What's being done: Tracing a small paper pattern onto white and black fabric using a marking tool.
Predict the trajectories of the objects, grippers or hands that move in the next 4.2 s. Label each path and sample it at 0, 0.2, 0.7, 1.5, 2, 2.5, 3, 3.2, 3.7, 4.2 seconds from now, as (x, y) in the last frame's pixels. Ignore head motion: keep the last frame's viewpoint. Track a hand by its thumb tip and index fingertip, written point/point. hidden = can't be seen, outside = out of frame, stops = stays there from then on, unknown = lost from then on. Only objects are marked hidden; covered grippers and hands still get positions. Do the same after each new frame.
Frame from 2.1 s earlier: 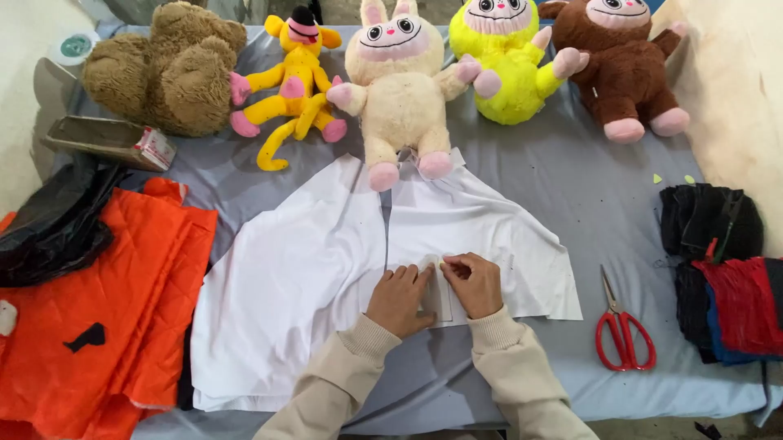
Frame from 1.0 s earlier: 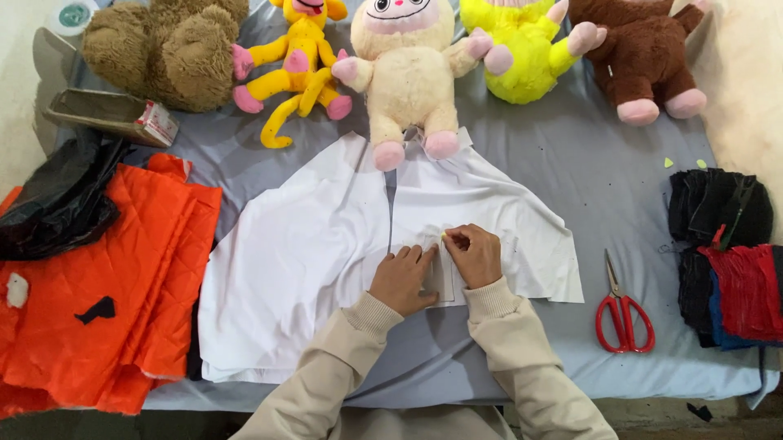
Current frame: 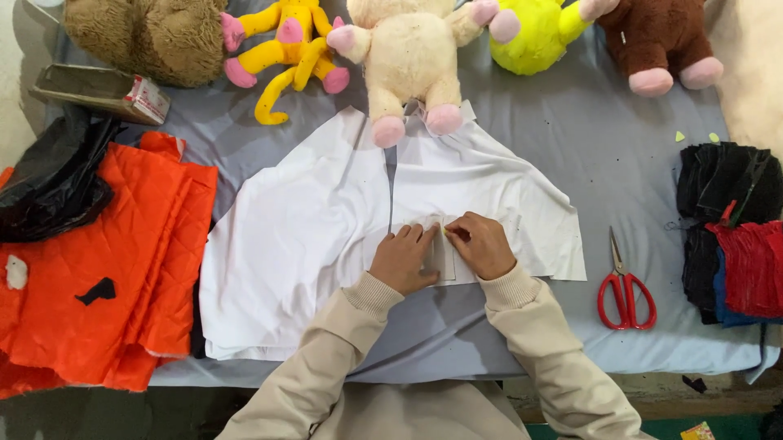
small yellow tailor's chalk: (444, 232) (449, 236) (455, 237) (453, 248) (454, 240) (456, 268) (454, 237) (456, 253) (473, 244) (470, 233)
small paper pattern: (434, 252) (434, 251) (435, 251) (435, 253) (435, 253) (435, 253) (434, 253) (435, 252) (422, 252) (407, 247)
left hand: (438, 275)/(435, 230) (437, 275)/(435, 231) (434, 272)/(437, 246) (440, 271)/(441, 250) (446, 275)/(442, 251) (445, 275)/(443, 250) (447, 273)/(442, 250) (448, 274)/(443, 249) (434, 274)/(420, 236) (428, 276)/(412, 233)
right hand: (447, 233)/(450, 229) (452, 239)/(453, 237) (455, 241)/(458, 236) (454, 248)/(459, 247) (454, 240)/(460, 241) (457, 271)/(462, 269) (453, 238)/(459, 238) (457, 255)/(462, 253) (477, 248)/(478, 238) (474, 236)/(476, 227)

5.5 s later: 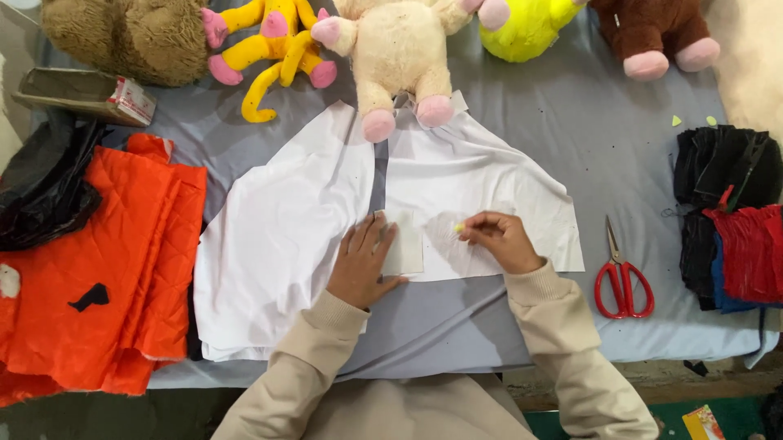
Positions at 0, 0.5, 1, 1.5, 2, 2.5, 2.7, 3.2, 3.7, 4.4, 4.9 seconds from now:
small yellow tailor's chalk: (459, 227) (466, 214) (474, 200) (469, 255) (679, 429) (517, 170) (492, 177) (459, 202) (473, 201) (458, 257) hidden
small paper pattern: (400, 246) (403, 252) (371, 236) (359, 221) (333, 263) (350, 151) (387, 178) (435, 244) (435, 244) (411, 213) (402, 215)
smaller white fabric piece: (477, 197) (480, 197) (447, 225) (443, 226) (460, 387) (437, 265) (434, 265) (443, 273) (441, 274) (442, 264) (440, 262)
left hand: (409, 278)/(396, 227) (395, 251)/(401, 243) (386, 236)/(373, 221) (360, 219)/(366, 210) (309, 269)/(331, 257) (348, 142)/(335, 135) (381, 194)/(387, 175) (462, 342)/(474, 301) (422, 224)/(407, 188) (420, 233)/(415, 187) (443, 297)/(445, 242)
right hand: (461, 231)/(461, 225) (443, 269)/(443, 265) (476, 202)/(479, 198) (473, 257)/(476, 252) (681, 414)/(660, 417) (520, 171)/(522, 165) (492, 178)/(496, 177) (457, 203)/(462, 202) (471, 200)/(474, 202) (459, 260)/(463, 257) (466, 240)/(470, 240)

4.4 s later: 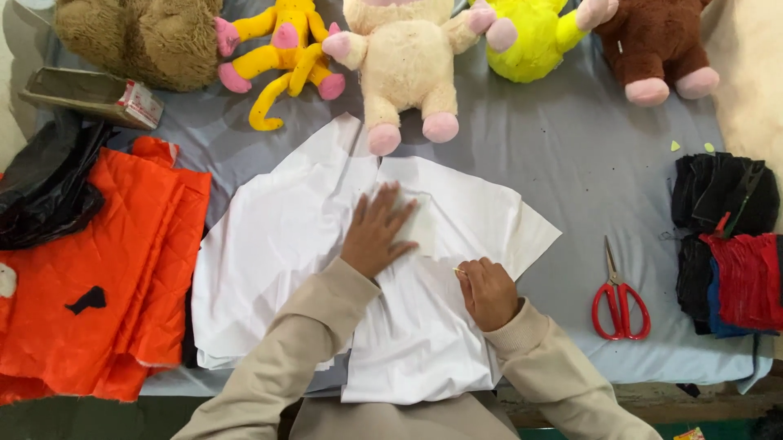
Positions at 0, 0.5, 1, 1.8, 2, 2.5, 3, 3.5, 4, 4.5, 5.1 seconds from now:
small yellow tailor's chalk: (456, 271) hidden hidden (444, 277) (465, 269) (451, 198) (433, 205) (433, 203) (434, 192) (433, 193) (446, 182)
smaller white fabric piece: (440, 277) (439, 276) (454, 288) stops
left hand: (419, 246)/(416, 201) (441, 311)/(444, 256) (462, 343)/(458, 285) (417, 257)/(413, 218) (417, 257)/(420, 223) (414, 240)/(420, 225) (426, 240)/(424, 213) (427, 239)/(425, 210) (428, 239)/(426, 211) (428, 240)/(426, 212) (422, 242)/(417, 213)
right hand: (458, 275)/(462, 271) (465, 255)/(469, 255) (518, 219)/(526, 215) (443, 279)/(447, 275) (466, 274)/(465, 265) (450, 207)/(451, 193) (436, 209)/(437, 205) (435, 205)/(439, 202) (436, 193)/(438, 191) (436, 190)/(437, 188) (452, 180)/(451, 175)

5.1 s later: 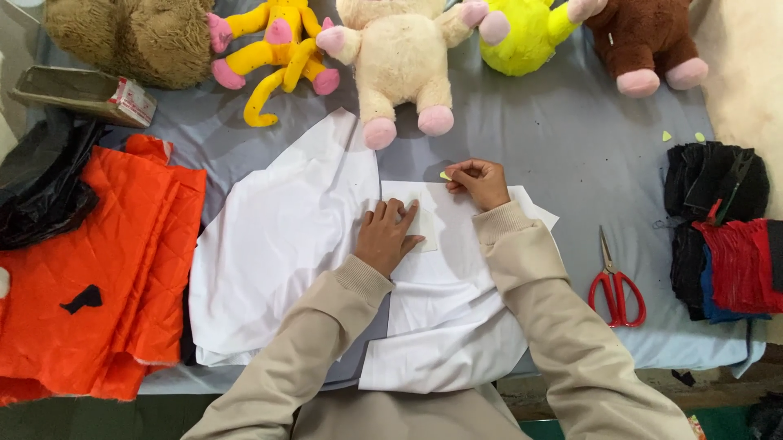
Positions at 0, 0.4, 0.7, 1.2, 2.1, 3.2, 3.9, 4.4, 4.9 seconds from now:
small yellow tailor's chalk: (444, 176) (445, 173) (438, 180) (434, 207) (506, 182) (508, 182) (506, 182) (461, 196) (451, 193)
small paper pattern: (415, 224) (413, 223) (414, 223) (414, 223) (418, 222) (431, 219) (431, 226) (430, 220) (421, 212)
left hand: (421, 235)/(416, 207) (421, 235)/(417, 206) (421, 236)/(417, 206) (420, 235)/(418, 206) (429, 246)/(408, 199) (433, 245)/(441, 216) (412, 222)/(401, 187) (428, 242)/(426, 201) (415, 232)/(417, 196)
right hand: (450, 174)/(449, 169) (448, 171)/(449, 167) (441, 182)/(443, 176) (439, 207)/(438, 204) (503, 187)/(507, 179) (503, 186)/(508, 180) (503, 186)/(508, 182) (455, 197)/(461, 186) (451, 198)/(454, 192)

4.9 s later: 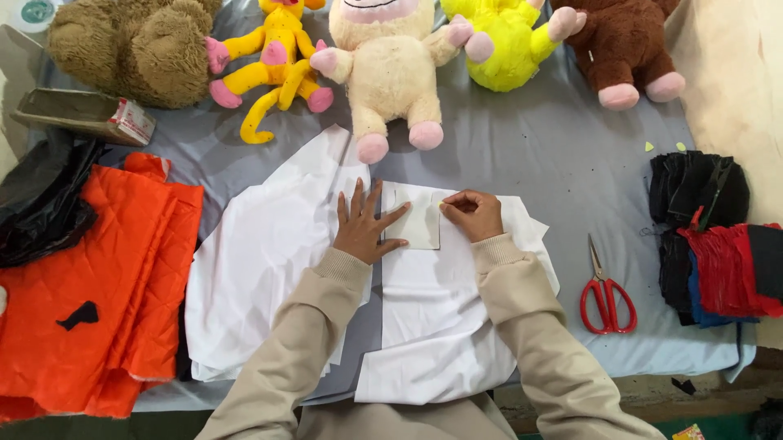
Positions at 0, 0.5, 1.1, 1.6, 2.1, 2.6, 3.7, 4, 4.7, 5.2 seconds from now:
small yellow tailor's chalk: (442, 204) (435, 202) (439, 207) (433, 193) (433, 193) (434, 190) (431, 189) (417, 186) (406, 187) (407, 189)
left hand: (408, 242)/(409, 207) (417, 239)/(415, 212) (431, 239)/(417, 209) (431, 239)/(418, 208) (430, 238)/(419, 208) (431, 238)/(419, 207) (434, 236)/(423, 199) (433, 236)/(422, 200) (438, 240)/(404, 202) (438, 242)/(405, 202)
right hand: (442, 208)/(445, 202) (435, 205)/(435, 201) (444, 206)/(444, 207) (436, 198)/(436, 196) (437, 199)/(435, 186) (438, 193)/(441, 179) (435, 188)/(435, 187) (422, 186)/(421, 185) (409, 187)/(409, 186) (412, 190)/(411, 191)

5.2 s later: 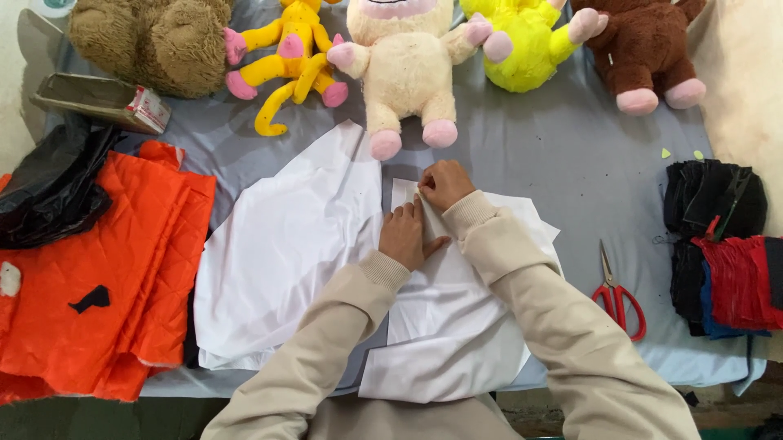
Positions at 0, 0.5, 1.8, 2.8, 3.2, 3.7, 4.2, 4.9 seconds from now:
right hand: (423, 188)/(421, 189) (424, 193)/(421, 194) (435, 181)/(431, 187) (427, 179)/(427, 181) (407, 184)/(408, 184) (406, 185)/(405, 184) (418, 184)/(416, 183) (422, 183)/(417, 183)

